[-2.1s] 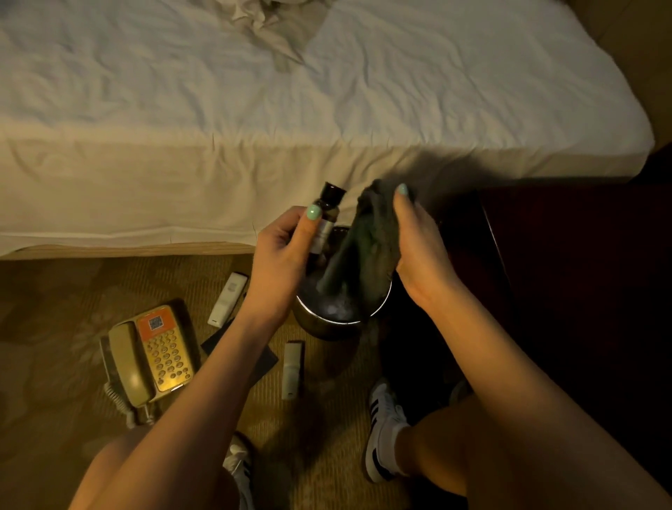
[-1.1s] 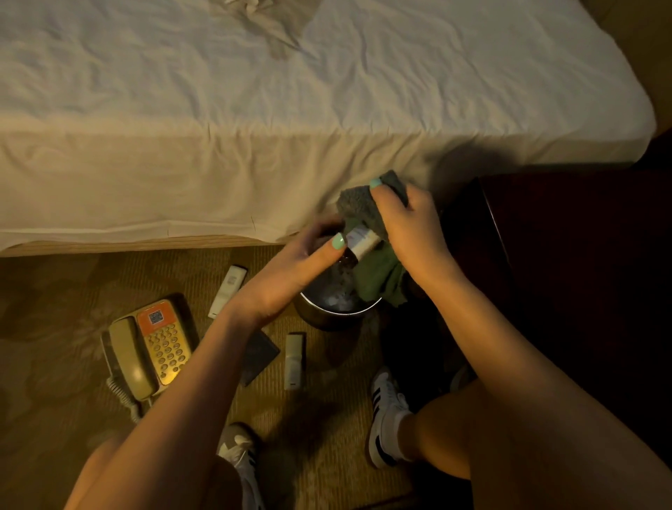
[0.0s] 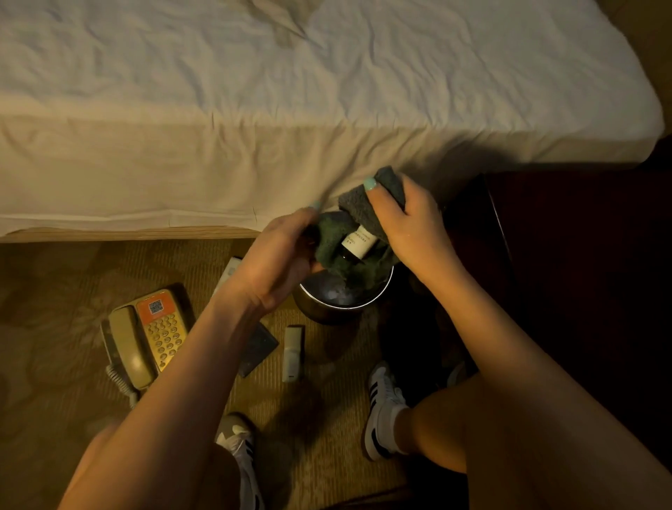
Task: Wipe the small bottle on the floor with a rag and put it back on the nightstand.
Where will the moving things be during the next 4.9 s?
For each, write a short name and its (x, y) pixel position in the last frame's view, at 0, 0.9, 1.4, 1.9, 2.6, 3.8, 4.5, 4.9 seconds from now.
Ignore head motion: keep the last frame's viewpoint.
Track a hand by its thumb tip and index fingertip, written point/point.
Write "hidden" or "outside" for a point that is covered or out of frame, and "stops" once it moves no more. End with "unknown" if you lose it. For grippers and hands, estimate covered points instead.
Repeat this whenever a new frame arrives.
small dark bottle with white label: (359, 242) hidden hidden hidden (335, 228) (397, 212) outside outside
dark green rag: (362, 226) (360, 249) (360, 254) (358, 250) (351, 253) (397, 252) (670, 393) outside
left hand: (324, 209)/(349, 218) (370, 231)/(360, 220) (365, 237)/(353, 213) (356, 213)/(359, 227) (323, 201)/(346, 216) (400, 220)/(395, 203) outside outside
right hand: (368, 181)/(376, 206) (358, 183)/(349, 211) (352, 203)/(345, 193) (365, 181)/(355, 209) (362, 195)/(354, 197) (416, 202)/(403, 205) outside outside

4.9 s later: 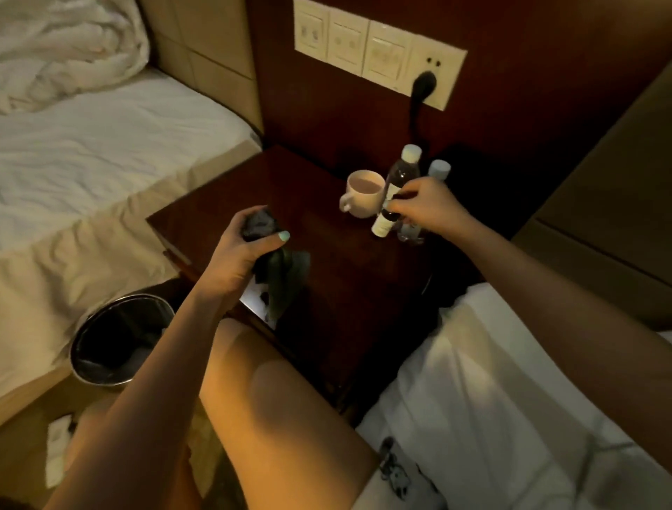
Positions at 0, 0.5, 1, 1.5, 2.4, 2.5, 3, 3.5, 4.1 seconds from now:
small dark bottle with white label: (385, 221) (381, 228) (369, 222) hidden hidden hidden hidden hidden hidden
small dark bottle with white label: (77, 428) (77, 428) (77, 428) (77, 428) (77, 428) (77, 428) (74, 430) (43, 430) outside
dark green rag: (275, 265) (301, 266) (296, 265) (197, 277) outside outside outside outside outside
left hand: (286, 237)/(273, 207) (299, 235)/(296, 219) (289, 235)/(288, 219) (190, 240)/(184, 217) outside outside outside outside outside
right hand: (387, 205)/(395, 210) (381, 217)/(387, 216) (366, 211)/(373, 203) (283, 189)/(301, 168) (36, 431)/(44, 408) (35, 436)/(43, 413) (77, 435)/(85, 412) (42, 434)/(51, 426) outside

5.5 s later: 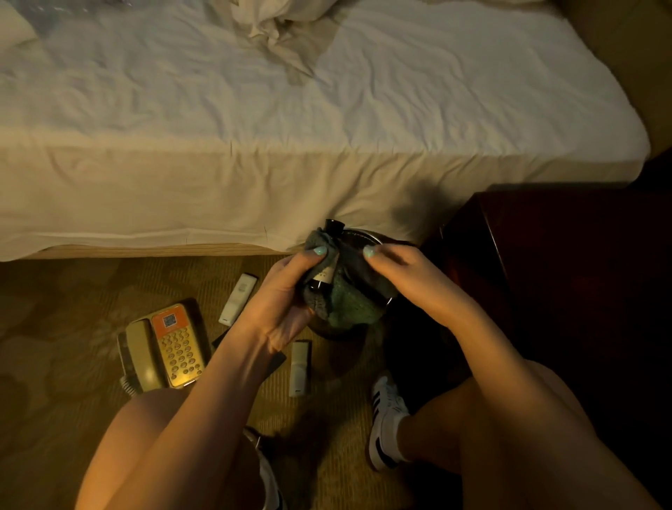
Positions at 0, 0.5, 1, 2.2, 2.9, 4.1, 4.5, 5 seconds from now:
small dark bottle with white label: (327, 265) hidden hidden hidden (320, 233) (338, 265) (340, 266) (330, 279)
dark green rag: (346, 282) (340, 285) (337, 273) (350, 277) (335, 282) (317, 254) (314, 263) (303, 273)
left hand: (334, 259)/(348, 252) (329, 256)/(330, 244) (332, 237)/(325, 240) (339, 247)/(343, 241) (318, 239)/(330, 247) (302, 228)/(329, 239) (313, 238)/(333, 231) (301, 234)/(314, 235)
right hand: (362, 248)/(354, 263) (348, 255)/(342, 250) (344, 251)/(334, 243) (368, 233)/(363, 230) (340, 248)/(341, 232) (328, 266)/(322, 255) (330, 268)/(320, 247) (327, 277)/(316, 258)

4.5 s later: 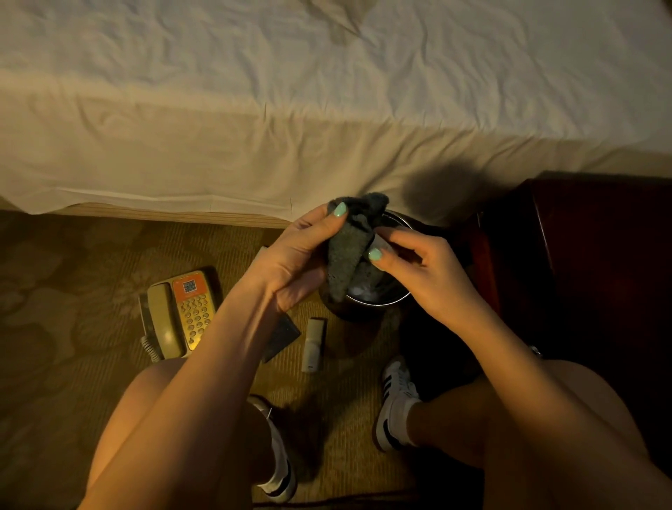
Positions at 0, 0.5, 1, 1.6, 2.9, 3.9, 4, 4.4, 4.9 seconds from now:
small dark bottle with white label: (380, 248) (367, 261) (374, 267) (373, 251) (387, 238) (382, 271) (386, 278) (544, 360) outside
dark green rag: (352, 242) (337, 252) (339, 250) (337, 267) (354, 246) (360, 251) (362, 256) (481, 329) outside
left hand: (357, 215)/(373, 209) (338, 209)/(353, 211) (365, 212)/(356, 228) (339, 202)/(353, 233) (350, 211)/(358, 215) (365, 216)/(363, 236) (366, 213)/(364, 245) (530, 255)/(508, 285) outside
right hand: (368, 249)/(359, 226) (364, 259)/(354, 237) (369, 254)/(354, 248) (364, 255)/(357, 230) (383, 230)/(374, 230) (377, 263)/(369, 262) (380, 271)/(376, 271) (525, 331)/(513, 330) outside

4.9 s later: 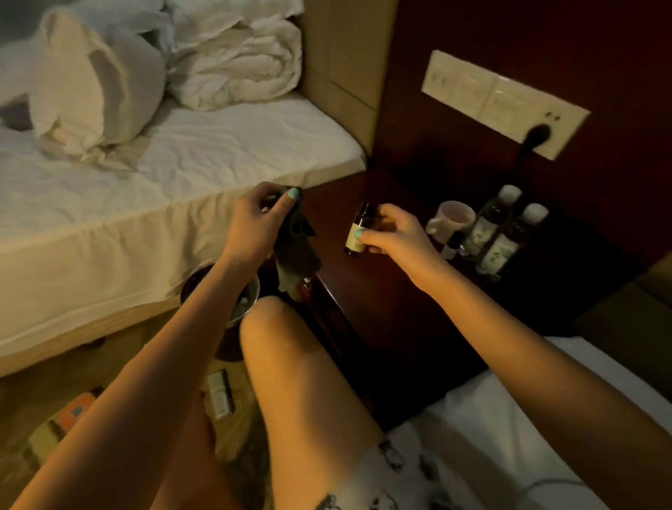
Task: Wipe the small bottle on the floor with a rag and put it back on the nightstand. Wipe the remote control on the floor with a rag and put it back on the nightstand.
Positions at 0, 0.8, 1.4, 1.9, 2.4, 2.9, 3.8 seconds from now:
small dark bottle with white label: (358, 232) (473, 251) (464, 254) (463, 258) (463, 258) hidden hidden
dark green rag: (294, 244) (381, 248) (382, 245) (320, 236) (165, 292) (164, 329) (223, 364)
left hand: (293, 191)/(294, 196) (381, 212)/(386, 212) (382, 213)/(386, 213) (315, 198)/(319, 197) (152, 256)/(165, 251) (138, 315)/(137, 311) (221, 395)/(202, 402)
right hand: (358, 234)/(360, 216) (467, 252)/(477, 236) (455, 260)/(476, 237) (345, 229)/(344, 195) (205, 266)/(192, 244) (169, 310)/(176, 311) (230, 343)/(229, 344)

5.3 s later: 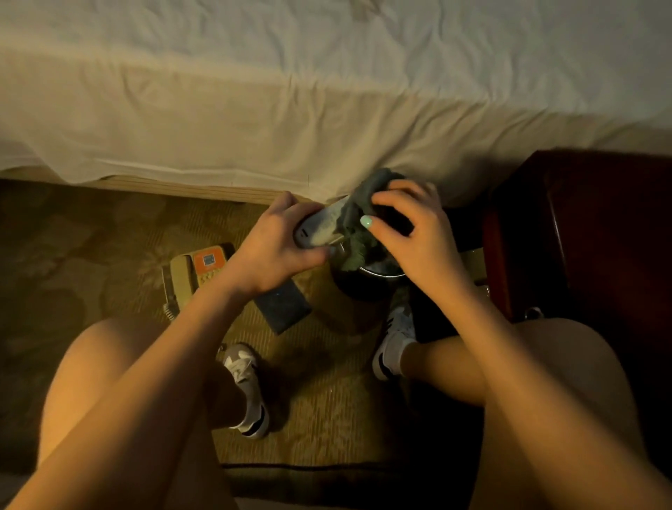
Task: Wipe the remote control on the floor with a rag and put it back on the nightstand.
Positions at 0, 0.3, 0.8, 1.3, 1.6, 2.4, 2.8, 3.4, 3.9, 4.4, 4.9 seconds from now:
dark green rag: (370, 219) (379, 211) (361, 241) (349, 255) (349, 256) (335, 245) (356, 275) (366, 215) (353, 205) (356, 202) (423, 190)
gray-white remote control: (331, 221) (348, 202) (332, 197) (327, 205) (328, 205) (323, 196) (329, 220) (338, 238) (347, 274) (345, 273) (385, 223)
left hand: (335, 252)/(326, 207) (341, 225)/(341, 181) (303, 161)/(309, 150) (296, 172)/(321, 170) (297, 163)/(332, 169) (288, 152)/(318, 149) (287, 170)/(319, 166) (309, 172)/(348, 192) (338, 190)/(371, 210) (341, 191)/(368, 214) (363, 200)/(391, 238)
right hand: (367, 215)/(372, 201) (372, 196)/(375, 174) (349, 201)/(347, 195) (328, 211)/(339, 208) (353, 209)/(346, 205) (323, 227)/(329, 204) (351, 195)/(333, 224) (379, 185)/(373, 173) (347, 194)/(346, 199) (342, 186)/(348, 201) (444, 146)/(421, 162)

